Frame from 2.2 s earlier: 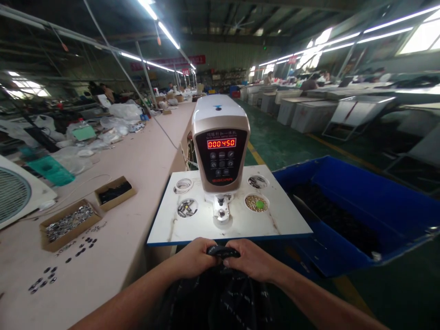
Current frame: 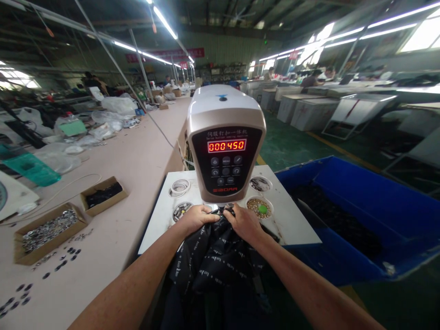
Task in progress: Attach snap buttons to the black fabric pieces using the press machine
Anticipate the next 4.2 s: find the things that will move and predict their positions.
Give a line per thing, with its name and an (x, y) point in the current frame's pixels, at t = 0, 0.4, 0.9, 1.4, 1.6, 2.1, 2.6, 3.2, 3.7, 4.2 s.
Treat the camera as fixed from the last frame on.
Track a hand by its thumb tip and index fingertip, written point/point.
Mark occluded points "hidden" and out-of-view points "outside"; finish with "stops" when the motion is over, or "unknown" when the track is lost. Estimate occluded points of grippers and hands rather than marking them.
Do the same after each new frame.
black printed fabric piece: (219, 252) (221, 260) (219, 259) (221, 259) (222, 260) (220, 258) outside outside outside outside
left hand: (219, 218)/(213, 219) (217, 216)/(214, 215) (217, 219)/(214, 215) (218, 219)/(215, 216) (218, 219)/(215, 216) (190, 227)/(185, 217) outside outside outside outside
right hand: (224, 210)/(227, 208) (226, 211)/(227, 208) (226, 210)/(227, 208) (226, 210)/(226, 207) (226, 210)/(226, 207) (240, 210)/(237, 204) (270, 303)/(266, 296) outside outside outside

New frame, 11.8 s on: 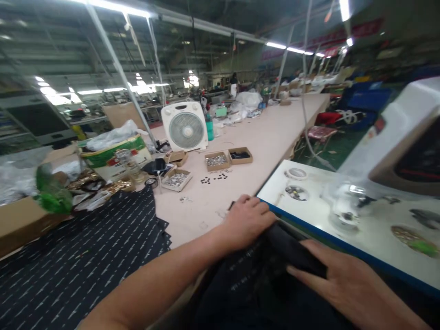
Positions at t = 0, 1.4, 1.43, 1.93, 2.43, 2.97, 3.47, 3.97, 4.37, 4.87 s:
black printed fabric piece: (258, 284) (265, 299) (265, 298) (263, 298) (257, 283) (256, 242) (263, 231) (270, 255) (277, 282) outside
small black snap button: hidden hidden hidden hidden hidden hidden (224, 175) (222, 174) (258, 232) (298, 302)
left hand: (267, 228)/(268, 226) (256, 265)/(262, 260) (256, 265)/(262, 261) (274, 261)/(275, 264) (263, 253)/(268, 259) (251, 233)/(257, 239) (260, 244)/(255, 250) unknown
right hand: (287, 265)/(295, 263) (284, 251)/(278, 248) (283, 253)/(276, 248) (280, 247)/(278, 250) (270, 237)/(268, 242) (253, 222)/(257, 230) (226, 179)/(225, 179) (225, 176)/(224, 179) (259, 231)/(262, 232) (296, 311)/(296, 300)

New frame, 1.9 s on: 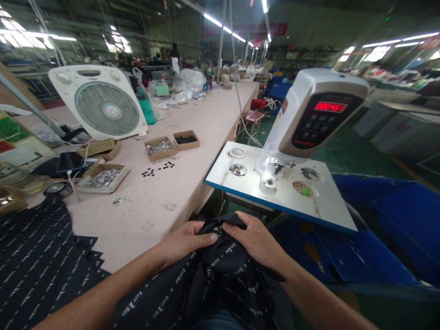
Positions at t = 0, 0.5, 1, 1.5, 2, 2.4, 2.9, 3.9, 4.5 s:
black printed fabric piece: (210, 277) (204, 265) (204, 225) (213, 210) (219, 231) (225, 253) (238, 308) (230, 307) (228, 302)
small black snap button: hidden hidden hidden (171, 162) (170, 161) (207, 214) (238, 266) (234, 277) (231, 275)
left hand: (218, 238)/(220, 240) (209, 235)/(215, 237) (198, 218)/(206, 221) (210, 224)/(207, 231) unknown
right hand: (222, 224)/(222, 227) (215, 217)/(215, 221) (201, 206)/(207, 212) (174, 165)/(173, 166) (173, 163)/(172, 166) (208, 212)/(211, 212) (238, 273)/(238, 264) (238, 281)/(227, 269) outside/(228, 267)

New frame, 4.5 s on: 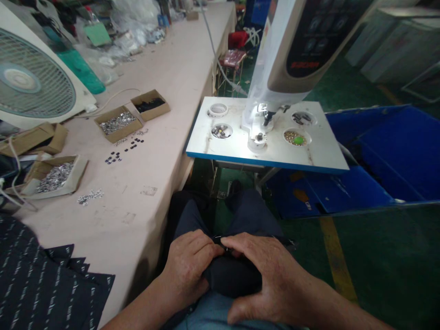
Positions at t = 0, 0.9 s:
black printed fabric piece: (227, 275) (216, 263)
left hand: (214, 257)/(224, 254) (223, 261)/(216, 257)
right hand: (230, 305)/(222, 242) (234, 254)/(220, 229)

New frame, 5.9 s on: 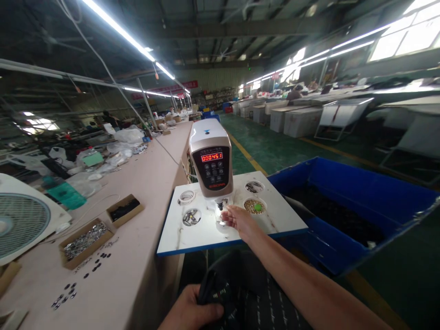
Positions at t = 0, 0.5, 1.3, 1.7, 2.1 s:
black printed fabric piece: hidden (227, 295) (231, 263) (234, 256) (236, 253)
right hand: (226, 208)/(225, 211) (226, 271)/(227, 259) (223, 212)/(228, 220) (223, 208)/(226, 214) (224, 208)/(226, 210)

